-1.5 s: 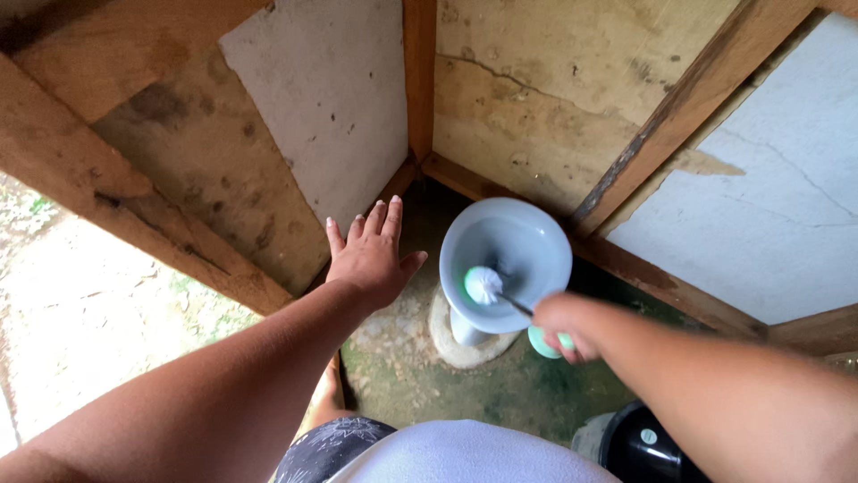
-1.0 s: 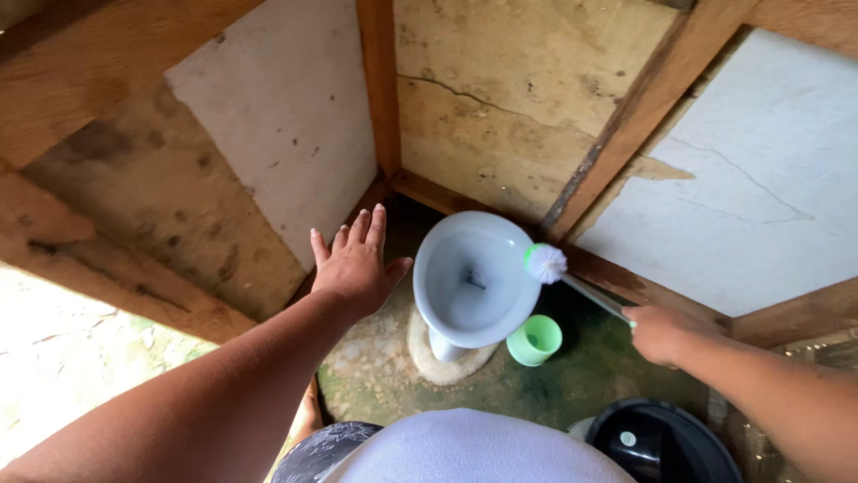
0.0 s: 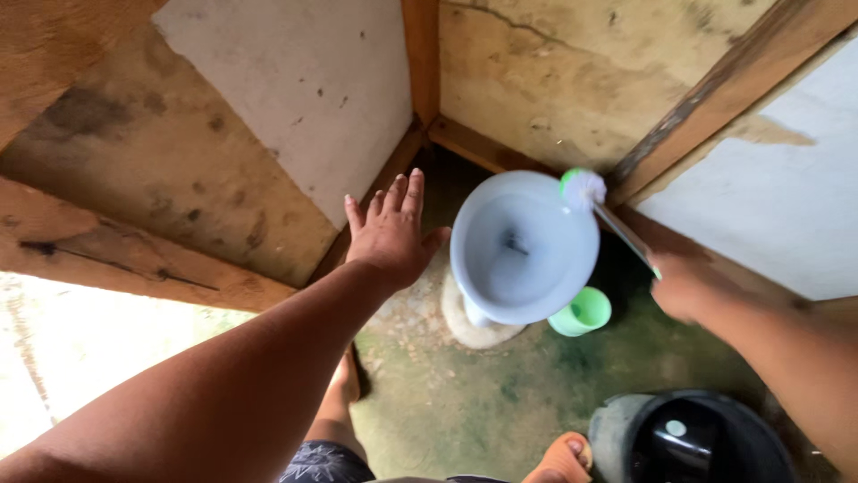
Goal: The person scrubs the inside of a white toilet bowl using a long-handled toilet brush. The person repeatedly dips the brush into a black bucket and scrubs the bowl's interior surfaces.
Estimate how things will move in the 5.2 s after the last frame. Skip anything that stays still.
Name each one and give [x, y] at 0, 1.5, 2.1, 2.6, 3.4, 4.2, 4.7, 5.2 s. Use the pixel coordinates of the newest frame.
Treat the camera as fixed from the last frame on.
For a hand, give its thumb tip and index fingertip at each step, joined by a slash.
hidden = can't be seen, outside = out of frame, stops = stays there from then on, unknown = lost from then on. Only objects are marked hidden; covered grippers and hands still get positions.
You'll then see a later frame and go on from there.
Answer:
long-handled toilet brush with white and green bristles: [611, 223] [643, 286] [688, 261] [681, 262] [647, 241] [629, 256] [600, 284] [616, 282]
left hand: [447, 231]/[413, 169] [492, 271]/[432, 188] [521, 276]/[445, 212] [522, 271]/[445, 214] [521, 275]/[442, 221] [520, 282]/[445, 227] [539, 278]/[468, 219] [538, 258]/[479, 185]
right hand: [663, 285]/[648, 251] [747, 324]/[709, 299] [789, 300]/[732, 269] [807, 295]/[738, 268] [752, 252]/[709, 242] [747, 269]/[679, 253] [713, 308]/[650, 283] [719, 282]/[700, 282]

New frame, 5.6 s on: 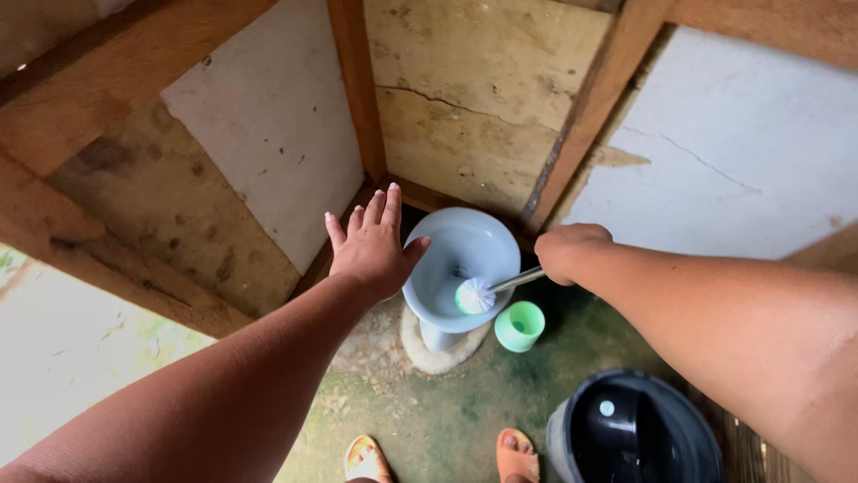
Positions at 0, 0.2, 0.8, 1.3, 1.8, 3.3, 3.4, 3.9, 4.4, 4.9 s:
long-handled toilet brush with white and green bristles: [509, 283] [503, 288] [490, 305] [484, 315] [502, 310] [516, 238] [516, 231] [497, 223] [516, 230] [506, 229]
left hand: [427, 241]/[390, 183] [425, 239]/[391, 179] [430, 225]/[398, 169] [423, 224]/[400, 174] [428, 228]/[406, 179] [428, 230]/[407, 184] [428, 228]/[407, 183] [425, 229]/[404, 183] stops
right hand: [568, 270]/[562, 271] [566, 280]/[559, 279] [552, 316]/[531, 309] [546, 357]/[520, 342] [570, 364]/[545, 345] [557, 285]/[544, 261] [548, 280]/[538, 257] [516, 265]/[510, 253] [538, 286]/[533, 259] [531, 283]/[527, 257]

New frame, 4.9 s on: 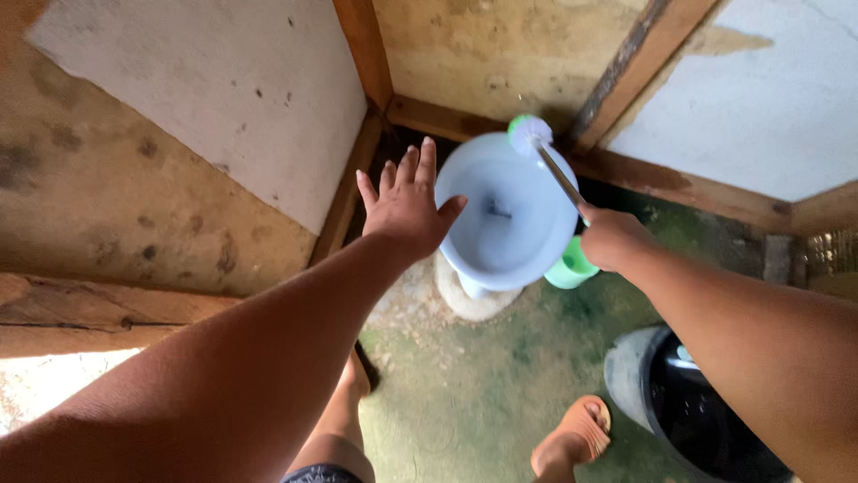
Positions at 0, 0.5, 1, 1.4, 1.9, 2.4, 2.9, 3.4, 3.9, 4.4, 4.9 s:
long-handled toilet brush with white and green bristles: [554, 168] [511, 239] [497, 228] [496, 224] [491, 240] [493, 241] [527, 275] [527, 265] [518, 276] [550, 275] [565, 255]
left hand: [464, 198]/[427, 138] [467, 203]/[427, 142] [460, 205]/[420, 149] [462, 210]/[423, 152] [467, 216]/[428, 157] [465, 194]/[420, 131] [482, 179]/[428, 108] [471, 184]/[419, 116] [469, 193]/[424, 123] [465, 192]/[423, 122] [468, 198]/[424, 132]
right hand: [594, 235]/[583, 200] [561, 310]/[554, 274] [535, 298]/[532, 261] [541, 309]/[534, 272] [539, 317]/[528, 276] [569, 283]/[539, 256] [594, 270]/[586, 275] [590, 275]/[579, 283] [588, 295]/[575, 293] [622, 317]/[600, 307] [626, 292]/[611, 288]

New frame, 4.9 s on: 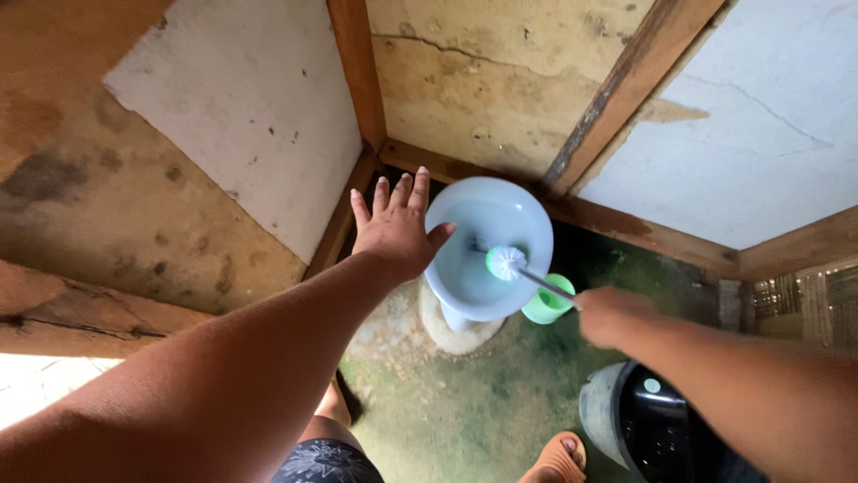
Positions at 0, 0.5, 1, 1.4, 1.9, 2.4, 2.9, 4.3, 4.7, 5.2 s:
long-handled toilet brush with white and green bristles: [539, 280] [531, 281] [565, 245] [555, 285] [561, 246] [550, 227] [496, 248] [488, 244] [492, 220] [559, 230]
left hand: [453, 225]/[419, 167] [455, 232]/[422, 175] [461, 234]/[429, 178] [458, 237]/[428, 183] [459, 239]/[428, 185] [459, 239]/[427, 186] [455, 240]/[425, 188] stops
right hand: [590, 316]/[578, 312] [585, 322]/[566, 308] [632, 283]/[606, 262] [611, 343]/[603, 315] [606, 290]/[610, 278] [586, 266]/[583, 266] [544, 296]/[541, 281] [516, 306]/[522, 281] [515, 278]/[519, 257] [575, 293]/[582, 275]

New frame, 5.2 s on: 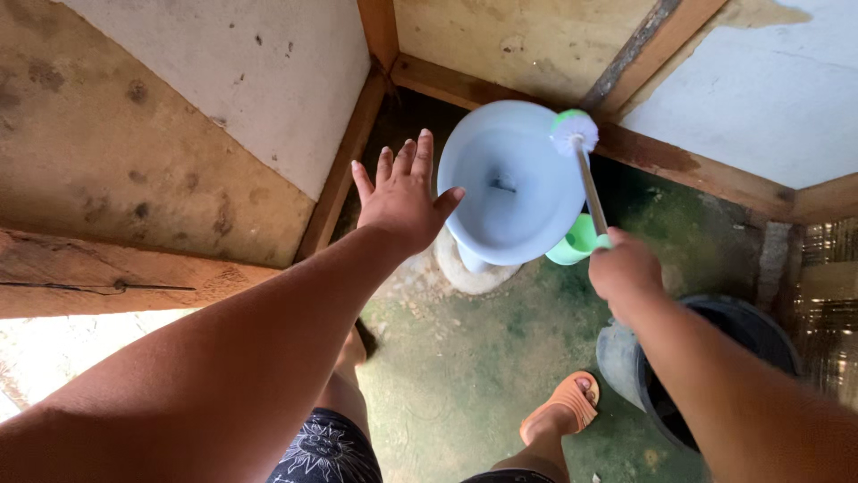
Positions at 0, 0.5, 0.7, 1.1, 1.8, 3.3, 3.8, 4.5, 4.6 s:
long-handled toilet brush with white and green bristles: [587, 180] [573, 159] [503, 160] [527, 155] [513, 187] [600, 197] [585, 156] [586, 172] [594, 196]
left hand: [463, 189]/[425, 130] [459, 187]/[417, 127] [460, 185]/[419, 124] [460, 183]/[422, 123] [462, 190]/[425, 129] [468, 191]/[431, 129] [467, 191]/[430, 129] [475, 182]/[437, 119] [481, 181]/[442, 118]
right hand: [602, 252]/[610, 231] [596, 243]/[599, 212] [560, 237]/[556, 206] [572, 229]/[568, 198] [559, 264]/[556, 232] [618, 271]/[625, 248] [618, 223]/[618, 195] [632, 238]/[626, 209] [636, 261]/[633, 231]

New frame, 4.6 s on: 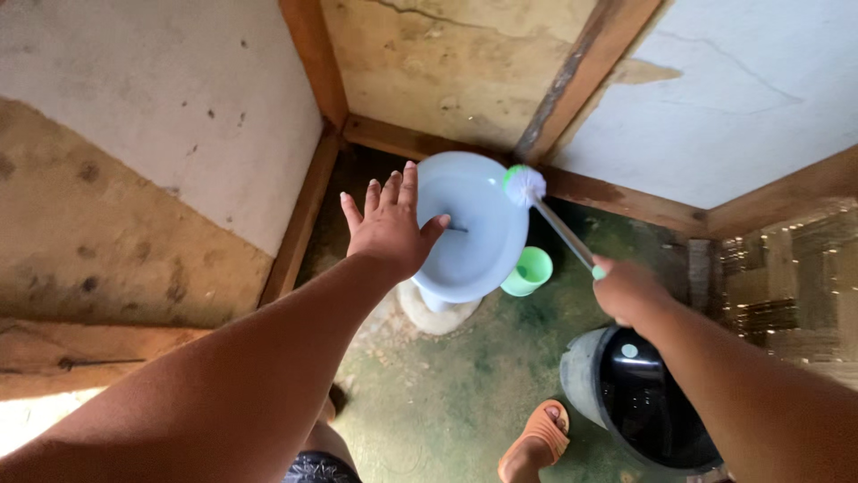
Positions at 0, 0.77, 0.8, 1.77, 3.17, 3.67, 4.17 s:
long-handled toilet brush with white and green bristles: [555, 223] [559, 238] [556, 235] [496, 195] [525, 266] [517, 279] [540, 260]
left hand: [447, 219]/[407, 165] [442, 219]/[404, 164] [442, 219]/[404, 164] [422, 215]/[381, 159] [439, 209]/[398, 149] stops
right hand: [599, 280]/[594, 252] [614, 307]/[609, 273] [609, 299]/[603, 266] [557, 244]/[539, 219] [596, 297]/[563, 275] [582, 317]/[561, 297] [607, 286]/[580, 273]

